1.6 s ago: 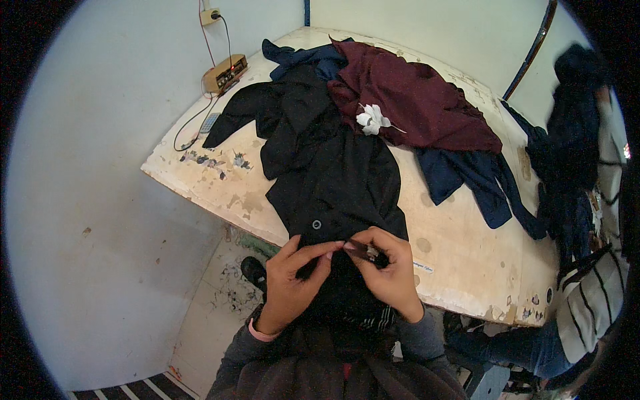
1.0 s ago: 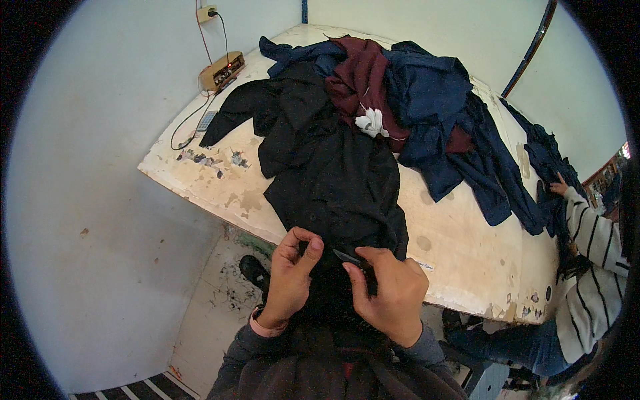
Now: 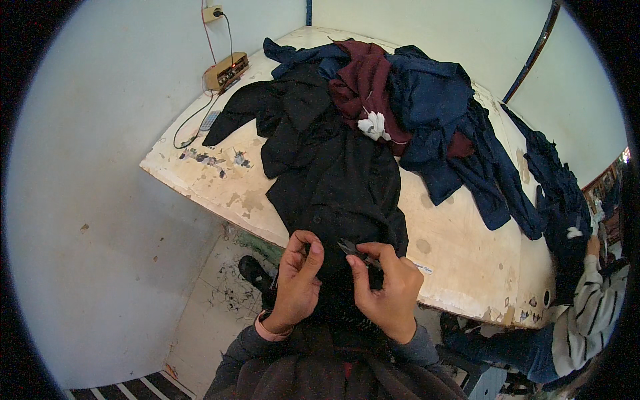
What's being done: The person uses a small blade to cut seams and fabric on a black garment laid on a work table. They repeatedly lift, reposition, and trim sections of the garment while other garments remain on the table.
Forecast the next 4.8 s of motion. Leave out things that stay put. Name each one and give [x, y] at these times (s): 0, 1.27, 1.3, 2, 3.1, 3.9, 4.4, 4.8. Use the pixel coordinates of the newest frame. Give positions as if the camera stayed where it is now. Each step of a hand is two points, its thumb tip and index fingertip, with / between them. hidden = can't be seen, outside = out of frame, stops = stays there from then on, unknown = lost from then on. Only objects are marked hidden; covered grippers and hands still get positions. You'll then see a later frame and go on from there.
small black thread snips: [358, 255] [365, 280] [368, 277] [391, 275] [431, 251] [402, 270] [401, 276] [401, 277]
left hand: [316, 242]/[316, 243] [335, 256]/[328, 254] [331, 249]/[324, 251] [358, 268]/[355, 263] [356, 242]/[358, 236] [359, 260]/[366, 260] [357, 262]/[361, 261] [360, 267]/[363, 264]
right hand: [355, 259]/[364, 251] [354, 285]/[361, 265] [357, 282]/[368, 260] [365, 275]/[390, 245] [410, 241]/[421, 244] [387, 271]/[395, 257] [387, 277]/[399, 267] [390, 278]/[401, 270]

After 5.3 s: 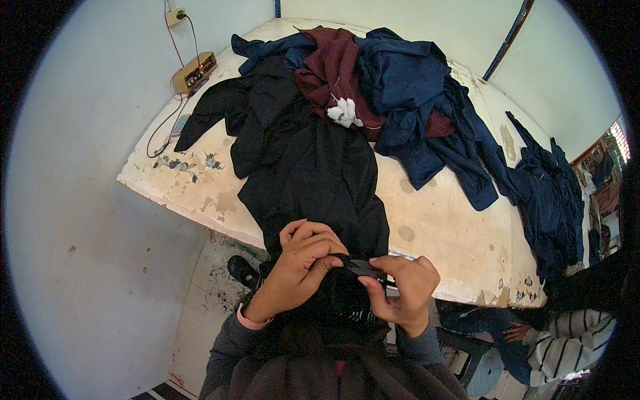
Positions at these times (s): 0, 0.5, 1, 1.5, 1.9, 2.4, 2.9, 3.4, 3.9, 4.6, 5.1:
black garment: [315, 198] [313, 192] [313, 200] [315, 203] [314, 205] [315, 206] stops
small black thread snips: [370, 271] [383, 252] [384, 246] [385, 244] [385, 250] [373, 249] [378, 250] [372, 281] [358, 279] [387, 298] hidden
left hand: [340, 263]/[343, 256] [327, 243]/[333, 237] [293, 251]/[301, 238] [224, 237]/[240, 245] [287, 256]/[289, 249] [344, 273]/[332, 267] [183, 237]/[194, 236] [287, 257]/[277, 253] [276, 273]/[286, 272] [287, 272]/[296, 269] [303, 268]/[299, 260]
right hand: [360, 276]/[372, 265] [359, 243]/[372, 234] [354, 240]/[362, 239] [360, 239]/[370, 241] [359, 247]/[365, 240] [355, 254]/[351, 237] [355, 250]/[363, 240] [362, 274]/[363, 258] [352, 276]/[352, 258] [358, 284]/[379, 276] [364, 277]/[356, 273]

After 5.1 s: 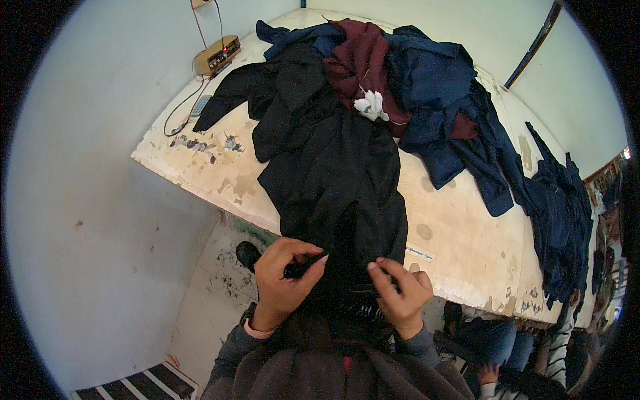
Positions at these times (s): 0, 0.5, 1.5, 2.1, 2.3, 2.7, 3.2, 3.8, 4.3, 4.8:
black garment: [335, 200] [337, 200] [338, 200] [336, 202] [336, 204] [334, 204] [336, 204] [327, 216] [344, 213] [329, 213]
small black thread snips: hidden hidden [357, 310] [359, 309] [361, 312] [374, 311] [389, 271] [434, 254] [455, 255] [375, 230]
left hand: [321, 257]/[317, 249] [352, 278]/[354, 271] [325, 293]/[337, 283] [332, 291]/[319, 263] [323, 292]/[309, 240] [341, 276]/[339, 239] [341, 278]/[340, 246] [95, 280]/[83, 265] [273, 253]/[265, 245] [360, 334]/[369, 326]
right hand: [380, 272]/[373, 266] [371, 295]/[356, 290] [352, 297]/[350, 277] [365, 288]/[360, 284] [367, 290]/[362, 290] [353, 298]/[361, 288] [360, 265]/[369, 256] [410, 249]/[421, 236] [434, 250]/[449, 219] [363, 241]/[364, 213]

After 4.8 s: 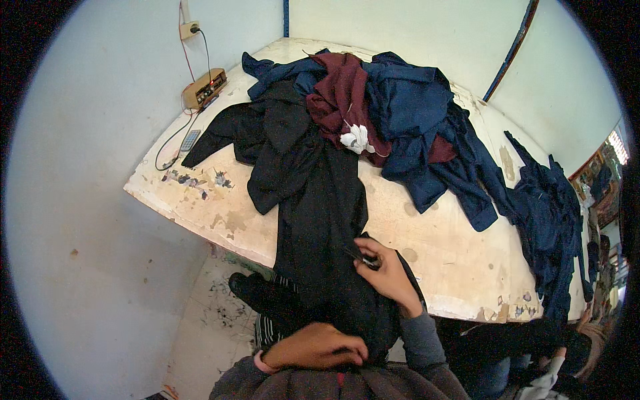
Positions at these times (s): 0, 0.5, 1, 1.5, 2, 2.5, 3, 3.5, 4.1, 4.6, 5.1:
black garment: [320, 245] [311, 268] [305, 255] [306, 273] [322, 284] [323, 294] [326, 294] [329, 303] [330, 317] stops
small black thread snips: [365, 258] [404, 275] [352, 324] [402, 224] [375, 276] [392, 266] [381, 269] [405, 245] [407, 241] [380, 265] [388, 283]
left hand: [358, 356]/[366, 348] [342, 328]/[355, 320] [343, 272]/[344, 243] [355, 323]/[370, 310] [350, 283]/[348, 252] [324, 265]/[338, 261] [327, 265]/[342, 264] [342, 276]/[350, 272] [349, 292]/[343, 288] [348, 286]/[341, 278] [344, 285]/[340, 278]
right hand: [354, 269]/[353, 242] [378, 283]/[379, 261] [342, 337]/[331, 326] [383, 222]/[404, 203] [347, 282]/[342, 265] [373, 268]/[383, 252] [366, 269]/[374, 260] [377, 236]/[375, 237] [383, 236]/[385, 234] [355, 257]/[356, 256] [372, 288]/[377, 275]

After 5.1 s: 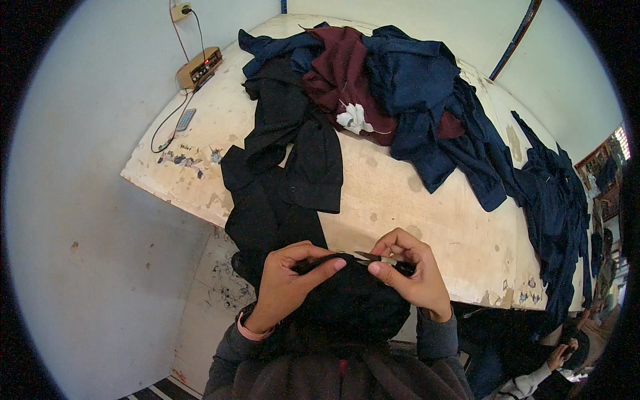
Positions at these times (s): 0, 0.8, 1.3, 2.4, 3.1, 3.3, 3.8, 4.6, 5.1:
small black thread snips: [386, 262] [390, 266] [385, 271] [388, 275] [389, 262] [380, 274] [406, 252] [376, 262] [385, 264]
left hand: [339, 264]/[335, 256] [346, 270]/[343, 263] [348, 280]/[347, 266] [344, 282]/[345, 267] [345, 272]/[351, 263] [342, 268]/[348, 260] [345, 268]/[349, 259] [339, 263]/[346, 257] [330, 247]/[344, 245]
right hand: [369, 267]/[375, 253] [366, 269]/[370, 260] [365, 275]/[366, 266] [361, 277]/[361, 271] [377, 258]/[373, 249] [379, 267]/[370, 252] [387, 251]/[389, 236] [364, 265]/[373, 254] [365, 267]/[378, 252]

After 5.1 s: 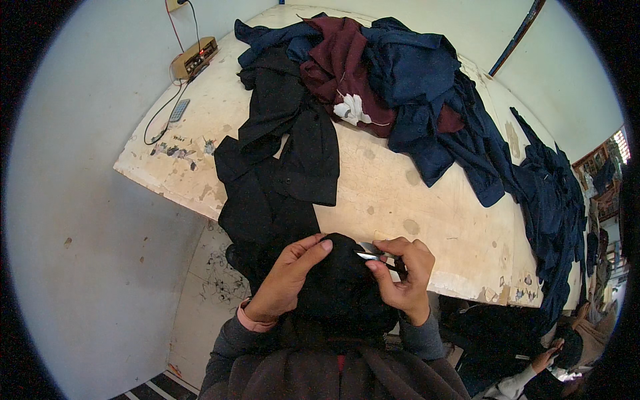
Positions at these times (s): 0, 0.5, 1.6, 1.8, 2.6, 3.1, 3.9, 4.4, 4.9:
black garment: [320, 280] [320, 282] [326, 264] [326, 263] [314, 264] [315, 254] [309, 246] stops
small black thread snips: [383, 259] [371, 257] [383, 253] [388, 244] [412, 239] [392, 265] [378, 263] stops
left hand: [327, 242]/[342, 239] [325, 242]/[336, 224] [341, 273]/[345, 276] [339, 271]/[347, 273] [292, 231]/[328, 230] [329, 264]/[332, 232] [328, 257]/[345, 249] [322, 263]/[343, 248] [328, 267]/[344, 251]
right hand: [362, 263]/[377, 247] [358, 262]/[371, 249] [363, 251]/[363, 240] [373, 247]/[374, 240] [400, 233]/[399, 225] [365, 265]/[370, 241] [362, 254]/[362, 244] [363, 261]/[376, 248] [363, 260]/[374, 251]

